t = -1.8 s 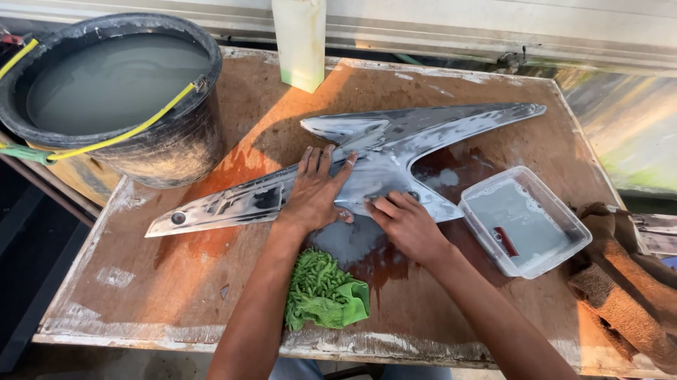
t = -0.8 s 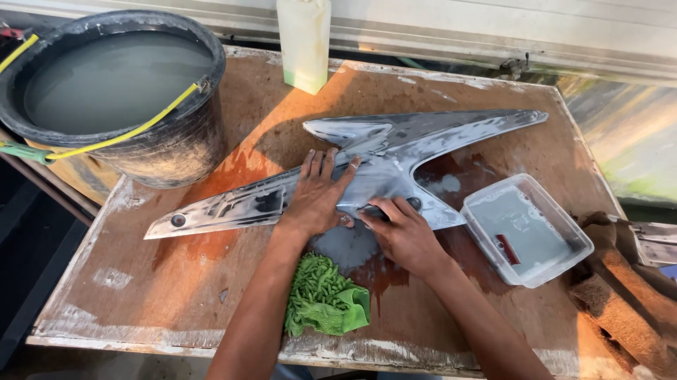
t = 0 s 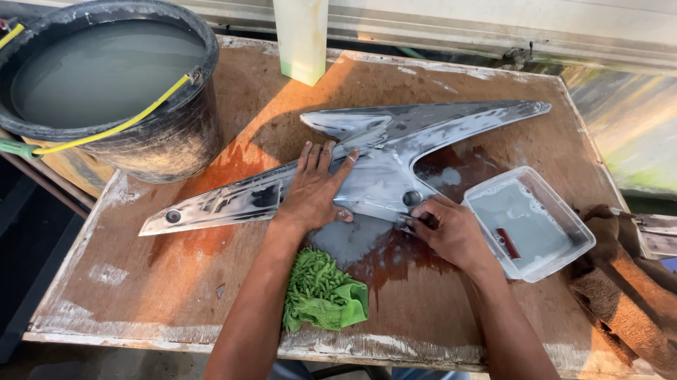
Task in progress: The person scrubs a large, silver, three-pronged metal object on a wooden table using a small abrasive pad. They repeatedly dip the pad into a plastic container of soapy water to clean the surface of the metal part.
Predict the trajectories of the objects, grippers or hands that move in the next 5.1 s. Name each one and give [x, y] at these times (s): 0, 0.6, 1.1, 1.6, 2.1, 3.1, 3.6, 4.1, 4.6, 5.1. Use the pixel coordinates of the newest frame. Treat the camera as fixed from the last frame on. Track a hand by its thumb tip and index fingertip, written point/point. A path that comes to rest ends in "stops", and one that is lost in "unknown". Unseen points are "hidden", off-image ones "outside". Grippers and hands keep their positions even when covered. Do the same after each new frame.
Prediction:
small dark abrasive pad: [421, 220] [420, 219] [417, 218] [384, 210] [407, 215] [415, 212] [426, 217] [427, 223] [419, 220] [377, 209]
left hand: [350, 221]/[354, 152] [351, 218]/[354, 151] [360, 176]/[338, 140] [365, 175]/[338, 137] [359, 219]/[346, 141] [352, 220]/[347, 148] [353, 221]/[348, 149] [354, 219]/[348, 150] [358, 197]/[345, 148] [345, 215]/[335, 143]
right hand: [413, 226]/[416, 218] [416, 225]/[415, 216] [411, 222]/[412, 215] [369, 211]/[378, 202] [393, 215]/[402, 208] [398, 216]/[411, 206] [414, 219]/[422, 211] [416, 225]/[425, 219] [411, 223]/[422, 197] [368, 205]/[400, 146]

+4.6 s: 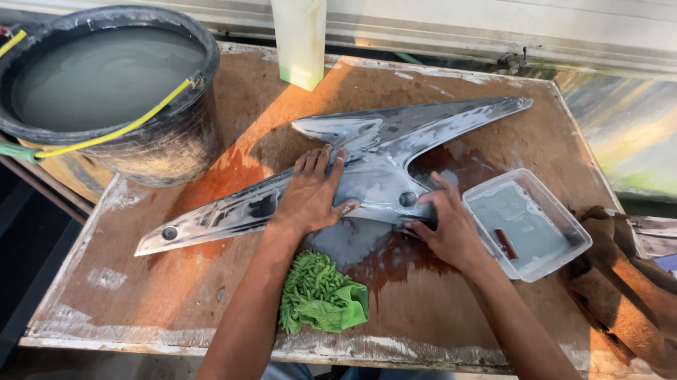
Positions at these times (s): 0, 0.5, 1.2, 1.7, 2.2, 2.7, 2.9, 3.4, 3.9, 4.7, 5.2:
small dark abrasive pad: [417, 223] [374, 212] [399, 224] [391, 223] [379, 221] [364, 217] [400, 223] [367, 217] [425, 206] [487, 196] [485, 202]
left hand: [355, 200]/[342, 153] [343, 219]/[332, 148] [341, 220]/[329, 150] [344, 221]/[332, 150] [343, 221]/[333, 151] [342, 218]/[332, 152] [343, 220]/[332, 151] [343, 219]/[331, 151] [361, 218]/[338, 156] [376, 195]/[375, 172] [370, 192]/[367, 171]
right hand: [409, 225]/[419, 200] [365, 208]/[396, 150] [390, 213]/[409, 154] [380, 216]/[407, 155] [371, 213]/[406, 157] [357, 211]/[399, 157] [394, 216]/[413, 152] [360, 210]/[400, 158] [409, 205]/[415, 197] [487, 207]/[492, 189] [489, 209]/[484, 200]

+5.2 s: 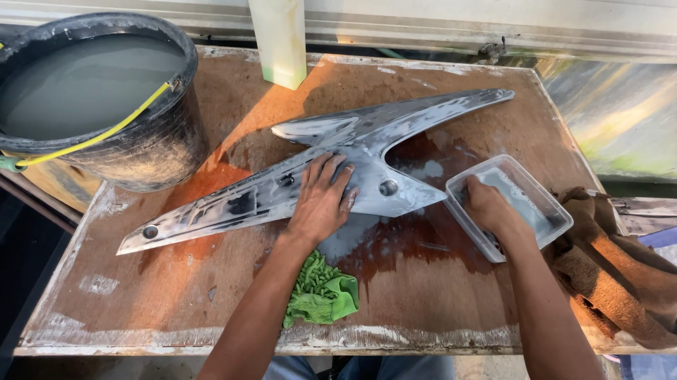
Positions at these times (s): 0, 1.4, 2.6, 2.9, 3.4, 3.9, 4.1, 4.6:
small dark abrasive pad: [469, 193] [488, 192] [389, 205] [369, 178] [379, 192] [374, 187] [376, 194] [373, 190]
left hand: [355, 188]/[352, 168] [362, 220]/[331, 144] [352, 225]/[333, 150] stops
right hand: [473, 200]/[468, 192] [476, 203]/[474, 197] [370, 237]/[368, 204] [367, 200]/[359, 174] [370, 211]/[373, 202] [361, 217]/[360, 185] [362, 230]/[365, 193] [367, 221]/[362, 188]

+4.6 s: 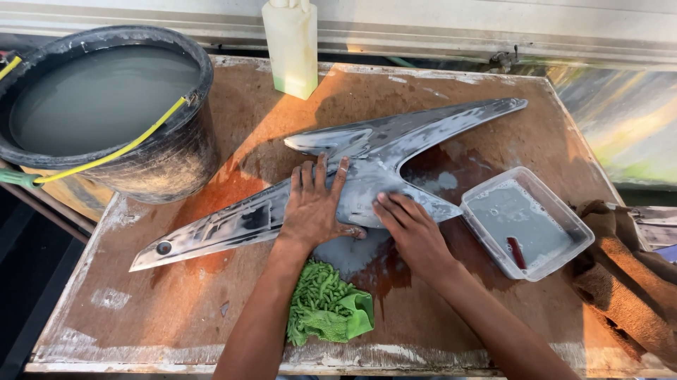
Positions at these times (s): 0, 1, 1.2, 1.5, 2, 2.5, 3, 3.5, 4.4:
small dark abrasive pad: [385, 201] [384, 196] [394, 218] [384, 191] [385, 191] [388, 198] [398, 192] [391, 198] [402, 187]
left hand: [363, 240]/[343, 162] [362, 240]/[345, 163] [365, 242]/[346, 163] [365, 232]/[346, 163] [364, 230]/[348, 163] [352, 179]/[350, 157] stops
right hand: [378, 232]/[373, 199] [363, 233]/[368, 196] [375, 264]/[381, 222] [370, 220]/[368, 191] [375, 212]/[368, 191] [384, 218]/[367, 199] [396, 211]/[378, 196] [393, 214]/[376, 202] [408, 200]/[386, 189]

